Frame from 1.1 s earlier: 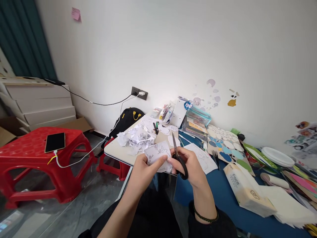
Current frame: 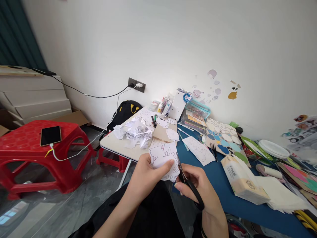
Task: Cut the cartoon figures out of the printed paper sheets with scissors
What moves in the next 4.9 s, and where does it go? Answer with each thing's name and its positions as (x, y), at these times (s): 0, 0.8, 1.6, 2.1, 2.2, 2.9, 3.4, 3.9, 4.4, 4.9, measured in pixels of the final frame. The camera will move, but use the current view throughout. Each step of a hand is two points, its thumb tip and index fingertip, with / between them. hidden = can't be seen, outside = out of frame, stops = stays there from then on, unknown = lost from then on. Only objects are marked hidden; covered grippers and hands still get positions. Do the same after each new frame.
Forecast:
black-handled scissors: (187, 180) (190, 184) (193, 194) (192, 189) (193, 189) (193, 189) (193, 191) (191, 188) (203, 183) (207, 177)
paper cartoon figure cutout: (165, 161) (170, 164) (174, 171) (174, 172) (174, 173) (172, 175) (170, 178) (170, 175) (186, 168) (195, 165)
left hand: (174, 160)/(173, 158) (178, 160)/(176, 161) (182, 164)/(177, 171) (182, 164)/(179, 172) (183, 166)/(179, 173) (181, 167)/(177, 173) (180, 169)/(176, 176) (179, 164)/(175, 172) (193, 161)/(189, 166) (201, 160)/(196, 163)
right hand: (173, 184)/(177, 185) (182, 186)/(183, 190) (177, 186)/(177, 192) (184, 189)/(185, 194) (184, 190)/(188, 195) (186, 191)/(187, 197) (185, 194)/(190, 198) (184, 191)/(189, 196) (193, 180)/(195, 184) (200, 176)/(201, 181)

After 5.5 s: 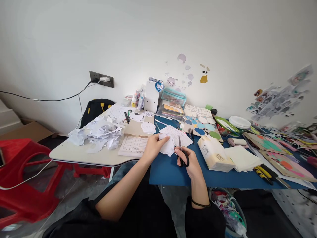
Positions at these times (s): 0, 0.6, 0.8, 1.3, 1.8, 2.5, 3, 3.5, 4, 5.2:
black-handled scissors: (182, 151) (185, 148) (184, 148) (184, 149) (187, 152) (189, 152) (189, 154) (189, 154) (193, 159) (178, 166)
paper cartoon figure cutout: (167, 145) (155, 125) (148, 125) (150, 127) (147, 128) stops
left hand: (171, 136)/(167, 143) (154, 122)/(149, 122) (148, 120)/(141, 118) (147, 125)/(144, 122) (173, 152)/(173, 155) (176, 153)/(173, 157) (118, 113)/(120, 115) (108, 118)/(111, 113) (174, 133)/(172, 129) (159, 143)/(160, 138)
right hand: (175, 148)/(174, 151) (178, 143)/(179, 146) (178, 144)/(179, 147) (178, 144)/(179, 148) (182, 146)/(182, 148) (183, 147)/(183, 149) (184, 149)/(184, 150) (185, 148)/(184, 150) (190, 151)/(187, 153) (171, 159)/(172, 146)

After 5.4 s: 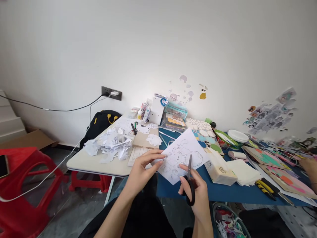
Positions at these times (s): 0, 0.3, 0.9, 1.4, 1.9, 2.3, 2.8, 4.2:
black-handled scissors: (189, 180) (189, 189) (190, 186) (187, 185) (184, 188) (172, 193) (168, 193) (173, 193)
printed cartoon paper sheet: (181, 156) (164, 156) (166, 156) (162, 152) (149, 149) (147, 148) (142, 148) (148, 149)
left hand: (163, 162)/(167, 159) (159, 162)/(162, 159) (166, 170)/(168, 159) (158, 162)/(163, 156) (158, 161)/(159, 154) (156, 162)/(157, 153) (162, 166)/(157, 154) (165, 172)/(163, 158)
right hand: (181, 174)/(179, 165) (179, 182)/(177, 171) (183, 177)/(182, 166) (178, 178)/(176, 169) (173, 186)/(173, 179) (162, 196)/(162, 189) (157, 188)/(158, 188) (164, 189)/(163, 192)

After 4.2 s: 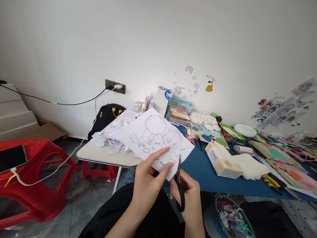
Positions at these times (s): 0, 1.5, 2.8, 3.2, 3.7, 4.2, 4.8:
black-handled scissors: (179, 184) (180, 189) (187, 193) (186, 197) (186, 188) stops
printed cartoon paper sheet: (154, 140) (171, 144) (184, 149) (187, 154) (196, 154) (197, 157) (196, 159)
left hand: (171, 164)/(169, 150) (168, 157)/(170, 149) (176, 168)/(181, 153) (175, 172)/(188, 158) (180, 161)/(181, 155) (181, 165)/(185, 152) (184, 171)/(186, 154)
right hand: (170, 179)/(168, 182) (169, 189)/(167, 186) (179, 199)/(174, 196) (176, 201)/(174, 201) (175, 186)/(175, 184) (176, 188)/(174, 183) (175, 191)/(174, 187)

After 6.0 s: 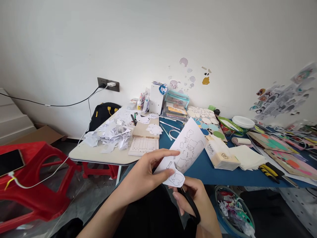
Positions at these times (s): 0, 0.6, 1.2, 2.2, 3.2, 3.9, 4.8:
black-handled scissors: (183, 193) (184, 194) (185, 195) (188, 186) (209, 179) (189, 169) (180, 167)
printed cartoon paper sheet: (186, 148) (187, 148) (190, 151) (198, 155) (189, 131) (179, 133) (179, 133)
small printed paper piece: hidden hidden hidden hidden (176, 148) (176, 153) (164, 160)
left hand: (175, 170)/(181, 154) (174, 166)/(179, 156) (173, 168)/(181, 159) (177, 170)/(189, 162) (180, 141)/(183, 129) (176, 146)/(175, 140) (165, 162)/(160, 152)
right hand: (171, 193)/(174, 196) (172, 195)/(174, 198) (173, 197)/(179, 204) (178, 194)/(184, 196) (198, 177)/(194, 176) (182, 163)/(180, 155) (169, 162)/(173, 162)

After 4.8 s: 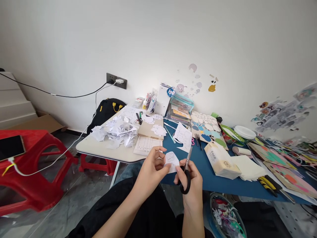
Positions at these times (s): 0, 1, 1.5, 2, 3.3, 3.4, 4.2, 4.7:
black-handled scissors: (186, 170) (174, 183) (175, 183) (176, 186) (180, 190) (180, 191) (182, 187) (182, 185)
small printed paper piece: (171, 161) (171, 153) (171, 154) (172, 155) (178, 163) (178, 164) (182, 164) (180, 163)
left hand: (173, 163)/(168, 153) (171, 156)/(164, 162) (170, 157)/(164, 163) (172, 159)/(170, 164) (177, 166)/(175, 173) (176, 167)/(175, 175) (181, 163)/(177, 172) (180, 159)/(179, 164)
right hand: (176, 164)/(179, 164) (166, 178)/(166, 179) (167, 179)/(164, 179) (168, 183)/(165, 182) (172, 190)/(168, 186) (173, 190)/(168, 187) (173, 186)/(172, 184) (173, 184)/(170, 182)

